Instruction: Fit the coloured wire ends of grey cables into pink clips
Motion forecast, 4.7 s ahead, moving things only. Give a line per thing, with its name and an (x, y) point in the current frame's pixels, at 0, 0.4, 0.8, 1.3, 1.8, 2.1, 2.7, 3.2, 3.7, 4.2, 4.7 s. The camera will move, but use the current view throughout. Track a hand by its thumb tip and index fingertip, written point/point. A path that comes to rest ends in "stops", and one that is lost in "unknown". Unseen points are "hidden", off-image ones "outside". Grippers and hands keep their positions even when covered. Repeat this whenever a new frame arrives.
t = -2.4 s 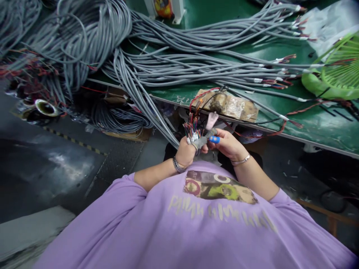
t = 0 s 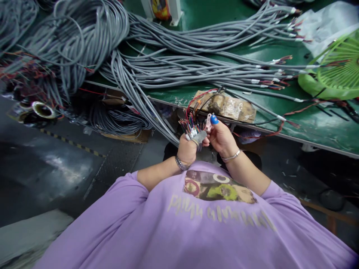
left hand: (208, 130)/(204, 139) (209, 130)/(205, 139) (209, 133)/(205, 141) (204, 140)/(205, 143) (212, 151)/(206, 145) (208, 149)/(205, 149) (208, 149)/(200, 148) (200, 137)/(198, 142) (206, 141)/(199, 145) stops

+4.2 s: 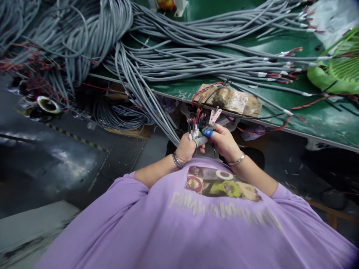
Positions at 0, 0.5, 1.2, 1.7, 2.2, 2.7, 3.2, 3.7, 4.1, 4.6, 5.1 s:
left hand: (212, 137)/(203, 140) (210, 136)/(203, 140) (208, 133)/(201, 140) (212, 141)/(204, 146) (213, 140)/(205, 146) (211, 137)/(203, 142) (214, 130)/(207, 132) (213, 132)/(208, 133) (214, 133)/(205, 137) (216, 130)/(208, 133) (217, 130)/(208, 135)
right hand: (205, 131)/(206, 132) (205, 132)/(207, 134) (205, 133)/(209, 134) (209, 132)/(210, 124) (209, 129)/(209, 125) (216, 127)/(219, 122) (224, 103)/(210, 117) (225, 104)/(208, 115) (221, 106)/(211, 119) (224, 106)/(206, 119) (225, 104)/(208, 116)

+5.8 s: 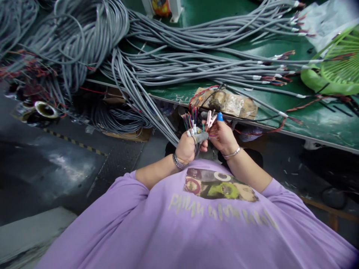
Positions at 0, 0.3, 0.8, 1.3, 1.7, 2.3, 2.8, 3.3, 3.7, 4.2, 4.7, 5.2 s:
left hand: (210, 132)/(203, 136) (210, 131)/(203, 137) (209, 135)/(202, 140) (210, 130)/(203, 136) (211, 132)/(202, 139) (214, 146)/(207, 147) (209, 136)/(205, 144) (204, 136)/(201, 143) (204, 133)/(201, 139) (212, 133)/(206, 139) (211, 135)/(205, 141) (208, 131)/(204, 137)
right hand: (221, 109)/(208, 120) (218, 106)/(205, 120) (224, 107)/(207, 120) (216, 108)/(200, 119) (221, 107)/(205, 120) (204, 139)/(204, 138) (206, 138)/(208, 137) (203, 135)/(208, 138) (214, 130)/(212, 134) (219, 107)/(207, 117) (226, 107)/(209, 121) (221, 112)/(210, 122)

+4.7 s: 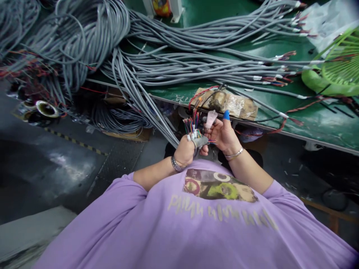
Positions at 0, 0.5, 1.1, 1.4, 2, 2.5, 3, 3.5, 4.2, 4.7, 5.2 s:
left hand: (211, 135)/(205, 141) (208, 132)/(204, 138) (210, 131)/(205, 137) (210, 132)/(206, 137) (208, 133)/(204, 141) (211, 148)/(206, 152) (206, 138)/(204, 144) (205, 140)/(204, 144) (208, 142)/(205, 146) (205, 139)/(202, 144) (202, 137)/(201, 141)
right hand: (226, 108)/(209, 121) (221, 113)/(210, 123) (220, 108)/(205, 120) (219, 106)/(206, 117) (224, 110)/(208, 121) (202, 141)/(203, 141) (205, 136)/(206, 137) (208, 132)/(206, 137) (201, 134)/(204, 138) (205, 134)/(205, 138) (202, 136)/(207, 138)

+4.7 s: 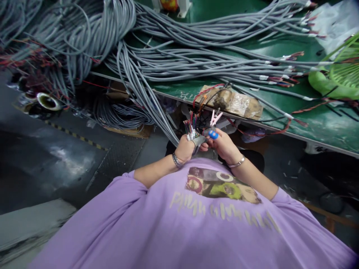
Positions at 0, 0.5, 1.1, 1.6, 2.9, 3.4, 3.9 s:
left hand: (209, 136)/(204, 142) (205, 135)/(204, 139) (204, 135)/(202, 139) (202, 132)/(200, 137) (217, 130)/(210, 137) (212, 133)/(209, 139) (213, 127)/(210, 133)
right hand: (208, 131)/(207, 136) (205, 134)/(210, 137) (213, 124)/(215, 130) (204, 134)/(208, 136) (223, 105)/(203, 116) (225, 106)/(212, 117) unknown

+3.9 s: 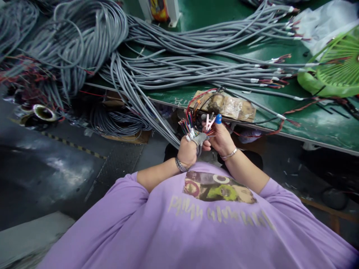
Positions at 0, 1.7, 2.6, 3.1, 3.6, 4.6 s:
left hand: (208, 132)/(206, 137) (208, 133)/(205, 140) (205, 132)/(203, 139) (207, 133)/(204, 139) (204, 140)/(202, 147) (208, 143)/(205, 148)

